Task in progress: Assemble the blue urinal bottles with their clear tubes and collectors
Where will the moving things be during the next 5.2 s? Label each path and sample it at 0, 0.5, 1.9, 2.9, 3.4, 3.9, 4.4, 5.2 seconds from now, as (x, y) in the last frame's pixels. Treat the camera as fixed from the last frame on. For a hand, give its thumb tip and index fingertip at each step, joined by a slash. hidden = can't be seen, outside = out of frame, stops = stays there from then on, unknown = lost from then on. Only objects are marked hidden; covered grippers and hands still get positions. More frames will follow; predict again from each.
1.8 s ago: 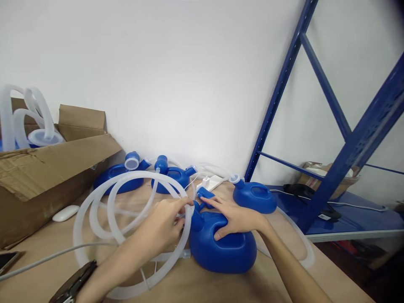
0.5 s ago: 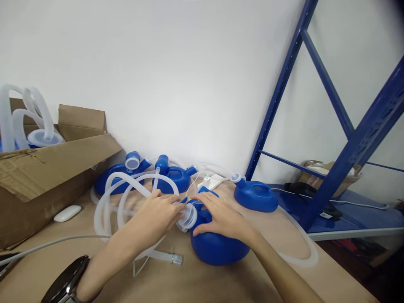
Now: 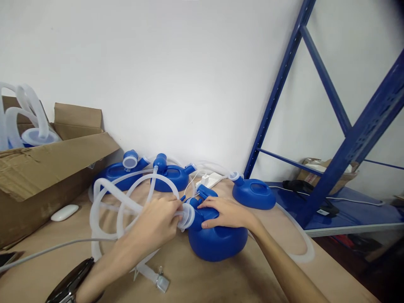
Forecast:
blue urinal bottle: (217, 235) (217, 236) (218, 240) (218, 244) stops
clear corrugated tube with lid: (129, 209) (123, 205) (129, 196) (128, 196) (128, 194) (125, 195) (127, 203) (128, 203)
left hand: (175, 213)/(178, 215) (186, 226)/(189, 198) (180, 222)/(186, 207) (178, 223)/(193, 211) (175, 221)/(194, 211) (180, 224)/(196, 210) (198, 233)/(203, 214) (196, 231)/(198, 226)
right hand: (200, 227)/(196, 208) (198, 226)/(195, 209) (193, 223)/(194, 215) (195, 230)/(190, 215) (198, 234)/(192, 218) (200, 237)/(194, 219) (201, 218)/(194, 206) (203, 228)/(195, 216)

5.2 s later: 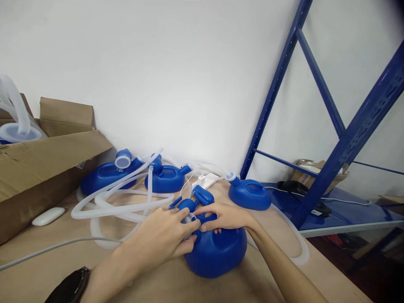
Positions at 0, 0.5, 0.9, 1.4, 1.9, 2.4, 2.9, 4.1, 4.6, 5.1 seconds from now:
blue urinal bottle: (216, 248) (216, 249) (217, 249) (217, 251) (218, 250) (218, 251) (218, 251) (251, 210) (242, 216) (230, 224)
clear corrugated tube with lid: (118, 206) (116, 208) (117, 210) (116, 213) (119, 215) (118, 216) (117, 215) (137, 159) (134, 158) hidden
left hand: (191, 235)/(193, 229) (192, 234)/(194, 227) (192, 234)/(194, 228) (194, 241)/(196, 225) (191, 246)/(196, 225) (190, 243)/(196, 226) (192, 242)/(200, 225) (138, 224)/(160, 197) (150, 204)/(153, 185) unknown
right hand: (199, 231)/(190, 218) (199, 227)/(192, 223) (198, 230)/(194, 229) (198, 227)/(194, 228) (197, 228)/(191, 220) (197, 231)/(191, 223) (195, 223)/(191, 223) (260, 186)/(236, 177) unknown

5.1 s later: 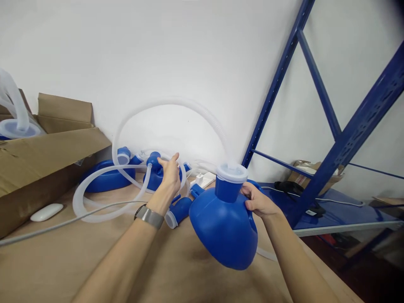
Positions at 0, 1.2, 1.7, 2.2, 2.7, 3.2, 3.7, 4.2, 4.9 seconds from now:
blue urinal bottle: (225, 222) (215, 252) (206, 243) stops
clear corrugated tube with lid: hidden (95, 218) (89, 226) (92, 236) (105, 238) (103, 239) (104, 240) (102, 242) (97, 246)
blue collector cup with handle: (179, 211) (179, 211) (176, 211) (193, 189) (210, 166) (211, 169) (203, 170) (207, 173) (203, 176)
right hand: (246, 207)/(220, 182) (221, 256)/(193, 221) (185, 221)/(168, 207) (194, 186)/(193, 176) (220, 166)/(218, 161) (217, 171)/(216, 160) (209, 175)/(214, 162) (211, 182)/(219, 162) (206, 186)/(218, 164)

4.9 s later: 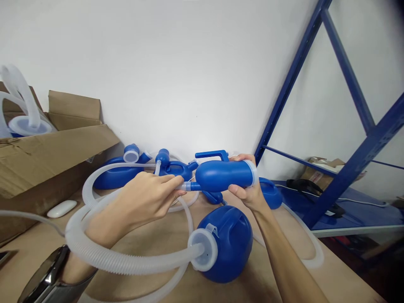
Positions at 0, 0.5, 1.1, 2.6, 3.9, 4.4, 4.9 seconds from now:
clear corrugated tube with lid: (117, 248) (121, 250) (124, 249) (115, 230) stops
blue collector cup with handle: (224, 175) (226, 175) (225, 181) (234, 165) (234, 170) (231, 171) (230, 170)
left hand: (184, 188)/(175, 193) (186, 189)/(182, 194) (192, 195)/(180, 202) (198, 173)/(196, 192) (201, 181)/(185, 204) (202, 184)/(187, 206) (204, 179)/(196, 204)
right hand: (227, 185)/(238, 162) (231, 188)/(241, 162) (223, 194)/(237, 165) (234, 176)/(249, 155) (231, 186)/(250, 159) (229, 187)/(247, 159) (228, 185)/(247, 159)

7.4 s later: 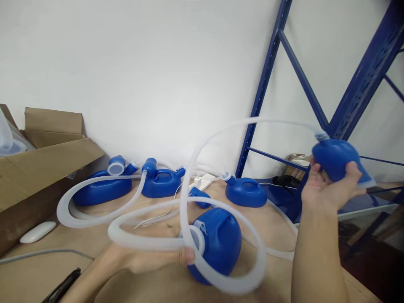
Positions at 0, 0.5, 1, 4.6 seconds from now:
blue urinal bottle: hidden (206, 233) (257, 222) (257, 222)
clear corrugated tube with lid: (186, 223) (182, 197) (228, 230) (193, 233)
blue collector cup with handle: (338, 160) (314, 153) hidden (263, 185)
right hand: (342, 167)/(372, 177) (329, 158)/(317, 154) unknown

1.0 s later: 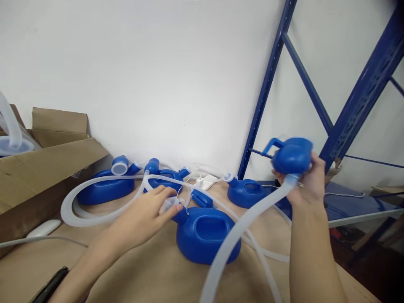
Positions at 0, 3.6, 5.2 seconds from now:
clear corrugated tube with lid: (230, 231) (195, 234) (187, 236)
blue collector cup with handle: hidden (266, 187) (250, 186)
left hand: (181, 202)/(177, 195) (153, 219)/(154, 199) (154, 224)/(158, 202)

